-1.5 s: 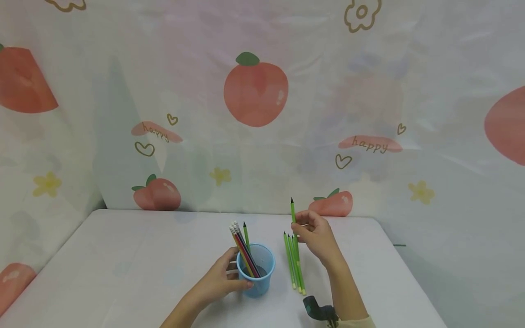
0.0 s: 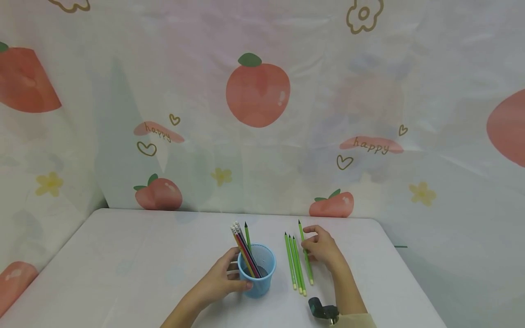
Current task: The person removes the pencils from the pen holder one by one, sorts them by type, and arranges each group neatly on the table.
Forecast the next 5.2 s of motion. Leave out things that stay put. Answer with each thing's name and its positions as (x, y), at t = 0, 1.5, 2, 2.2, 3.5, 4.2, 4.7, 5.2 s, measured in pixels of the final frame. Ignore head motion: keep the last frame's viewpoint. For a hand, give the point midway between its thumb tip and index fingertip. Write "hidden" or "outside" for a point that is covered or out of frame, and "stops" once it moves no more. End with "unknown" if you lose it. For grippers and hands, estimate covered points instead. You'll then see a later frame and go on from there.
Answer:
green pencil: (306, 252) (303, 264) stops
green pencil: (249, 244) (249, 244) (249, 244) (249, 244) (251, 248) (261, 246) (265, 242) (271, 238)
right hand: (312, 236) (311, 247) (298, 235) (288, 231) (260, 239) (268, 235) (273, 230) (281, 224)

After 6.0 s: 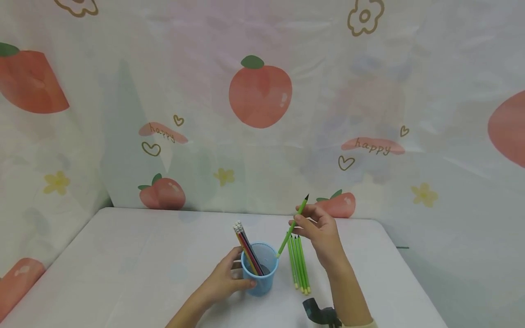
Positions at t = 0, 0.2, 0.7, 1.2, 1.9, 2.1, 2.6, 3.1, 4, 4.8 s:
green pencil: (293, 226) (300, 224) (310, 227) (315, 235) (314, 255) (313, 258) (308, 264) stops
left hand: (263, 264) (264, 262) (265, 258) (265, 257) (265, 256) (265, 256) (265, 256) (264, 255) (256, 231) (251, 235)
right hand: (304, 215) (311, 212) (321, 212) (323, 221) (320, 235) (318, 239) (315, 244) (293, 240) (270, 250) (268, 250)

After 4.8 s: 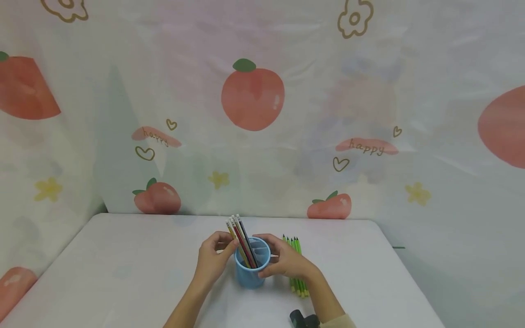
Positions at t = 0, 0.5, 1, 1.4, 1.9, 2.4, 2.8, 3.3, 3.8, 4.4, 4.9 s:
yellow pencil with white eraser: (237, 243) (232, 241) (227, 235) (220, 230) (213, 230) (204, 229) (199, 232) (196, 239) (191, 250) (188, 259) (186, 265)
left hand: (246, 239) (241, 233) (237, 229) (232, 224) (223, 220) (214, 220) (208, 221) (205, 225) (204, 229) (204, 240) (202, 248)

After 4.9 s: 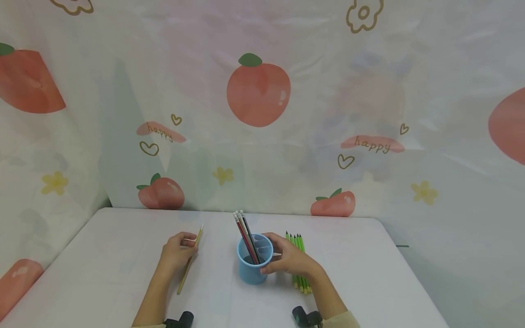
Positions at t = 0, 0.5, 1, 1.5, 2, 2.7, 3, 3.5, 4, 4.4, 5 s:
dark blue striped pencil: hidden hidden hidden hidden hidden (246, 238) (244, 238) (237, 235) (234, 233) (229, 230) (221, 229)
left hand: (206, 243) (205, 245) (219, 228) (234, 226) (246, 229) (250, 232) (251, 234) (245, 228) (239, 224) (235, 220) (220, 216)

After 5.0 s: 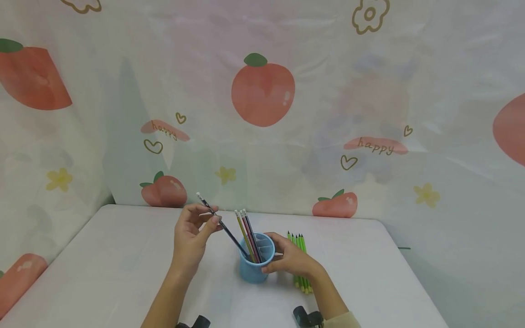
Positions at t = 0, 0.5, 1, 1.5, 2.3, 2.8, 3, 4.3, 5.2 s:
dark blue striped pencil: (224, 227) (214, 223) (212, 228) (210, 237) (208, 247) (208, 251) (207, 253) (201, 267) (201, 275)
left hand: (223, 214) (214, 207) (214, 210) (218, 215) (222, 223) (222, 229) (222, 230) (219, 244) (227, 235)

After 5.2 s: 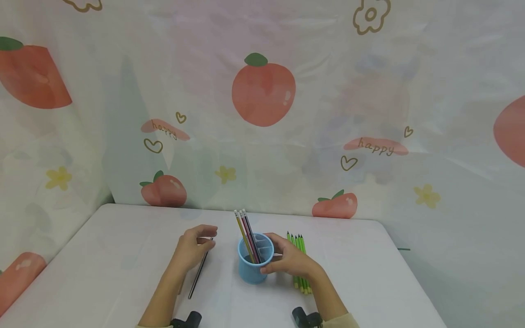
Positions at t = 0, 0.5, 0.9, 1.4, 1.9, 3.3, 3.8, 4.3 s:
yellow pencil with white eraser: (244, 237) (244, 237) (244, 237) (244, 237) (242, 242) (236, 241) (228, 234) (220, 228)
left hand: (226, 235) (238, 232) (243, 228) (246, 226) (249, 230) (244, 234) (235, 224) (224, 214)

